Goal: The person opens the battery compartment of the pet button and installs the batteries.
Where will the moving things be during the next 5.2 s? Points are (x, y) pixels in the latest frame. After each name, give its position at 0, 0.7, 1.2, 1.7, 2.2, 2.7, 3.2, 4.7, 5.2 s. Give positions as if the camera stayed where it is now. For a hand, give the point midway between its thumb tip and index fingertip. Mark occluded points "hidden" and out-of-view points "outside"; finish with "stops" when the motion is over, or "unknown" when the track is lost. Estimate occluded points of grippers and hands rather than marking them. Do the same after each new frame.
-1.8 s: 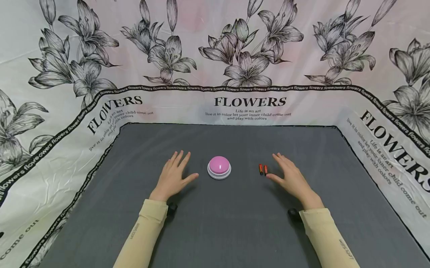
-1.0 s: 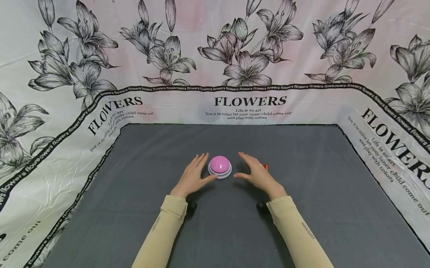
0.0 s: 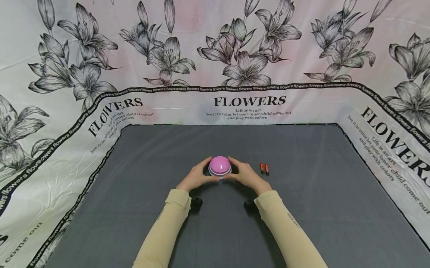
left hand: (219, 167) (219, 165) (219, 164) (218, 160) (214, 159) (220, 156) (223, 166) stops
right hand: (229, 167) (229, 165) (230, 161) (232, 157) (228, 163) (230, 163) (230, 166) (226, 174) (224, 177)

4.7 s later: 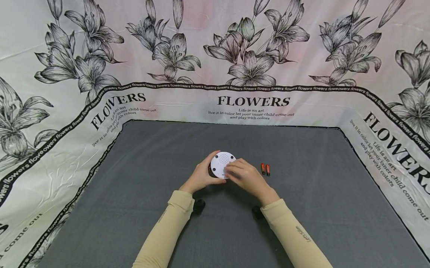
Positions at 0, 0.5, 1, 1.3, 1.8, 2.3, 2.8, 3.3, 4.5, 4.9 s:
white battery cover: (222, 171) (220, 172) (220, 174) (220, 172) (220, 173) (220, 171) (221, 172) (222, 171) (292, 164) (293, 165)
right hand: (229, 173) (226, 176) (225, 178) (226, 176) (225, 176) (226, 176) (226, 175) (226, 176) (296, 167) (291, 164)

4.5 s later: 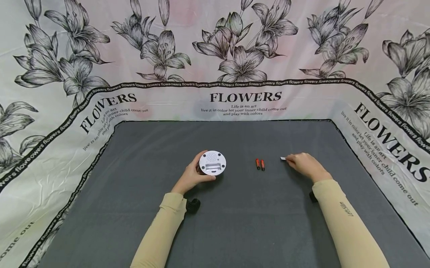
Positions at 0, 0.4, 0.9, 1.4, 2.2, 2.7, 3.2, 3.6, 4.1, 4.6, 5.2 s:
orange and black battery: (263, 165) (263, 165) (263, 165) (263, 164) (226, 163) (215, 167) stops
right hand: (289, 161) (285, 159) (265, 164) (265, 166) (228, 163) (217, 166) (217, 166) (225, 162) stops

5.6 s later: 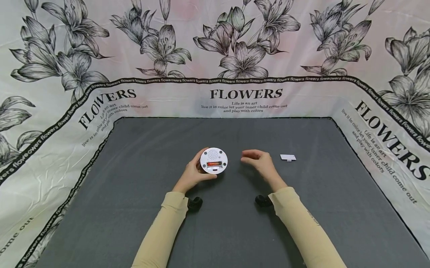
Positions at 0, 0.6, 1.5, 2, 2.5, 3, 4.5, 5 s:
orange and black battery: (258, 161) (258, 161) (259, 159) (246, 156) (235, 155) (214, 163) (216, 164) (218, 165)
right hand: (245, 155) (261, 156) (261, 158) (248, 153) (237, 154) (217, 164) stops

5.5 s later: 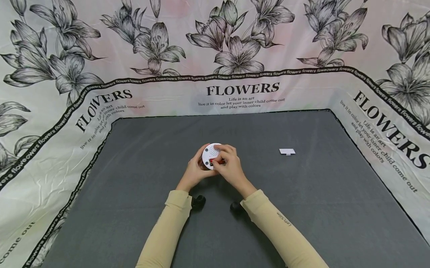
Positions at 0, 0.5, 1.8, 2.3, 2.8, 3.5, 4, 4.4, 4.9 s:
white battery cover: (287, 151) (287, 151) (287, 151) (287, 152) (286, 151) (240, 150) (218, 159) (215, 161) (214, 163)
right hand: (218, 162) (218, 164) (287, 150) (290, 151) (290, 151) (247, 151) (225, 160) (221, 163) (220, 164)

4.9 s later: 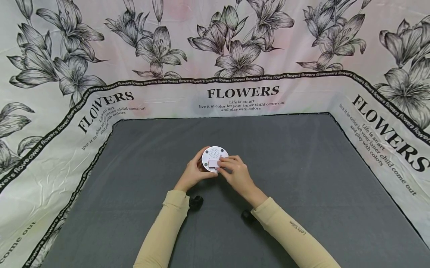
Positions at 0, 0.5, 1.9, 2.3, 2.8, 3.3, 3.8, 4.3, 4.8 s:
white battery cover: (214, 164) (215, 164) (215, 165) (215, 165) (217, 166) (218, 167) (220, 168) (223, 168) (223, 165)
right hand: (220, 166) (220, 166) (224, 161) (225, 159) (227, 161) (229, 159) (232, 162) (234, 159) (235, 156)

